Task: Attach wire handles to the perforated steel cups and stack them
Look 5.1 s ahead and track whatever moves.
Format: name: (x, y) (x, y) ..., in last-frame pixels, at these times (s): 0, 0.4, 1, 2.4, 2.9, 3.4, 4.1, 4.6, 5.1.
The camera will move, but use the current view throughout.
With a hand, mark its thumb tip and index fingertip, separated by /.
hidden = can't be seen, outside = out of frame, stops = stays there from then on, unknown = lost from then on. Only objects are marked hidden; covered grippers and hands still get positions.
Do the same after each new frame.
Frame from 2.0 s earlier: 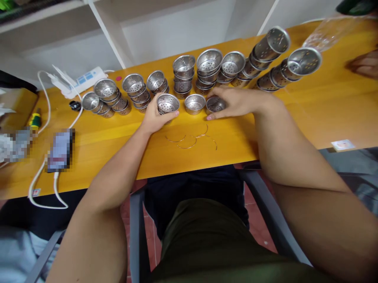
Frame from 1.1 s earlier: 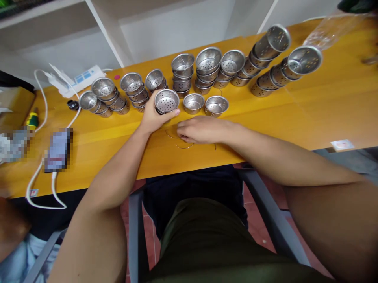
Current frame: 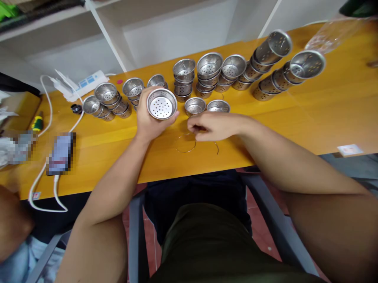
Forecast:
perforated steel cup: (161, 105) (174, 120) (178, 123) (181, 114) (183, 114) (177, 113) (177, 114) (172, 109) (174, 111)
curved wire handle: (184, 134) (196, 108) (189, 113) (187, 104) (189, 101) (185, 115) (182, 117) hidden hidden
left hand: (177, 118)/(160, 91) (182, 140)/(181, 111) (187, 142)/(186, 116) (188, 133)/(181, 101) (191, 137)/(182, 101) (188, 129)/(182, 105) (188, 133)/(181, 103) (183, 127)/(173, 95) (182, 133)/(174, 95)
right hand: (195, 137)/(197, 134) (199, 115)/(205, 110) (189, 118)/(192, 115) (181, 108)/(183, 109) (179, 107)/(184, 105) (182, 122)/(185, 116) (180, 128)/(186, 120) (181, 123)/(179, 110) (180, 130)/(172, 112)

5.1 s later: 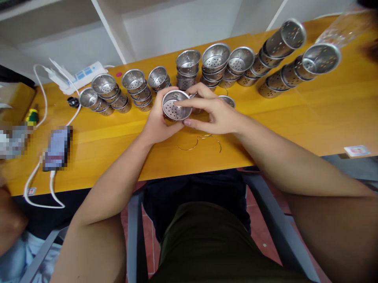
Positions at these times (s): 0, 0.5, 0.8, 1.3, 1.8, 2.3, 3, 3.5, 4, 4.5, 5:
perforated steel cup: (177, 106) (120, 67) (129, 71) stops
perforated steel cup: (165, 102) (165, 102) (165, 102) (165, 102) (165, 102) (169, 111) (170, 110) (166, 99) (171, 101) (175, 104) (192, 107)
curved wire handle: (217, 141) (217, 141) (217, 141) (217, 141) (217, 141) (217, 141) (216, 140) (202, 128) (233, 55) (188, 98) (190, 96)
left hand: (184, 130)/(176, 89) (129, 90)/(98, 57) (136, 82)/(115, 64) (150, 89)/(131, 60) (177, 119)/(170, 89) (173, 123)/(168, 100) (175, 121)/(169, 102) (179, 112)/(163, 84) (181, 114)/(166, 86) (188, 115)/(169, 84) (188, 132)/(180, 94)
right hand: (182, 127)/(174, 107) (187, 108)/(183, 94) (188, 104)/(185, 97) (192, 103)/(191, 97) (197, 113)/(198, 112) (196, 106)/(196, 100) (209, 139)/(210, 138) (203, 130)/(205, 126) (225, 43)/(238, 51) (181, 98)/(181, 100) (179, 99)/(185, 100)

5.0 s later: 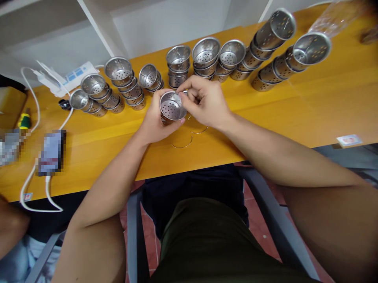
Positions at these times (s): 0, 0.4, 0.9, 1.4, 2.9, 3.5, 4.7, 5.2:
perforated steel cup: (172, 106) (174, 107) (170, 110) (168, 109) (166, 103) (96, 69) (87, 78) (87, 78)
perforated steel cup: (165, 116) (165, 116) (165, 116) (165, 116) (165, 116) (165, 116) (165, 116) (161, 102)
curved wire handle: (180, 94) (181, 93) (180, 97) (180, 109) hidden hidden hidden hidden
left hand: (181, 130)/(172, 92) (183, 134)/(173, 93) (182, 145)/(175, 95) (176, 136)/(173, 97) (176, 122)/(162, 87) (116, 100)/(66, 55) (176, 117)/(156, 74) (171, 118)/(157, 85)
right hand: (171, 97)/(177, 98) (170, 97)/(176, 98) (173, 102)/(172, 102) (174, 118)/(177, 110) (172, 123)/(163, 108) (180, 100)/(175, 80) (211, 84)/(202, 86) (226, 91)/(215, 94)

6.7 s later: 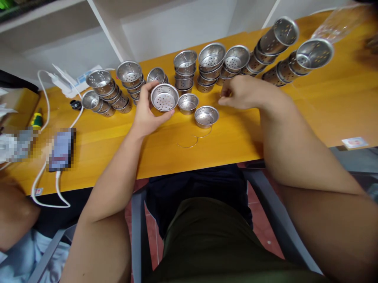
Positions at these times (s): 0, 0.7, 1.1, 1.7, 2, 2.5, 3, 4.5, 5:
perforated steel cup: (164, 97) (174, 103) (173, 103) (180, 109) (180, 111) (175, 110) (175, 109) (83, 94) (84, 92)
curved wire handle: hidden (202, 86) (190, 87) (186, 98) (186, 100) (185, 107) (185, 110) hidden hidden
left hand: (175, 115)/(160, 84) (179, 121)/(170, 93) (180, 123)/(172, 94) (187, 128)/(182, 99) (192, 125)/(182, 102) (186, 128)/(181, 102) (186, 126)/(180, 100) (108, 97)/(88, 88) (103, 84)/(76, 82)

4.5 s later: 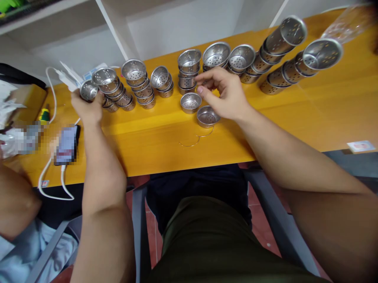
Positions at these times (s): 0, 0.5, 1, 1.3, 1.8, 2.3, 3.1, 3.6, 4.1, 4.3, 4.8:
perforated steel cup: (208, 116) (208, 116) (208, 116) (191, 110) (176, 104) (173, 99) (177, 99) (182, 104) (186, 105) (187, 105) (180, 105)
curved wire handle: (209, 134) (209, 134) (209, 134) (209, 134) (205, 136) (198, 131) (196, 91) (196, 88) (190, 94) (190, 94) (187, 103)
left hand: (113, 94)/(93, 85) (108, 82)/(82, 79) (128, 98)/(123, 81) (192, 142)/(189, 92) (183, 126)/(173, 92) (178, 122)/(172, 87) (175, 125)/(172, 91) (181, 128)/(181, 92) (185, 129)/(184, 95) (186, 128)/(184, 96) (189, 121)/(184, 96)
right hand: (194, 91)/(192, 84) (192, 92)/(191, 86) (208, 112)/(206, 107) (189, 110)/(197, 101) (209, 138)/(212, 137) (205, 133)/(208, 133) (194, 93)/(197, 84) (188, 91)/(198, 94) (184, 103)/(185, 101) (186, 102)/(185, 101) (180, 108)/(186, 107)

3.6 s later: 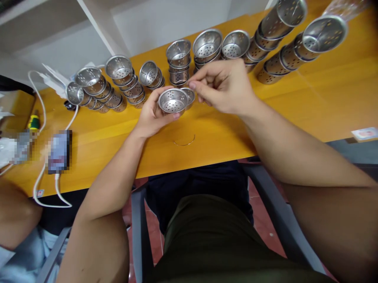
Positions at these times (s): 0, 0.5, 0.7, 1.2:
curved wire handle: (185, 83) (181, 90) (181, 90) (178, 101)
left hand: (175, 127)/(172, 89) (179, 128)/(176, 92) (180, 126)/(176, 92) (182, 119)/(176, 92)
right hand: (176, 88)/(189, 90) (176, 100)/(177, 98) (177, 99)/(178, 97) (170, 107)/(177, 104)

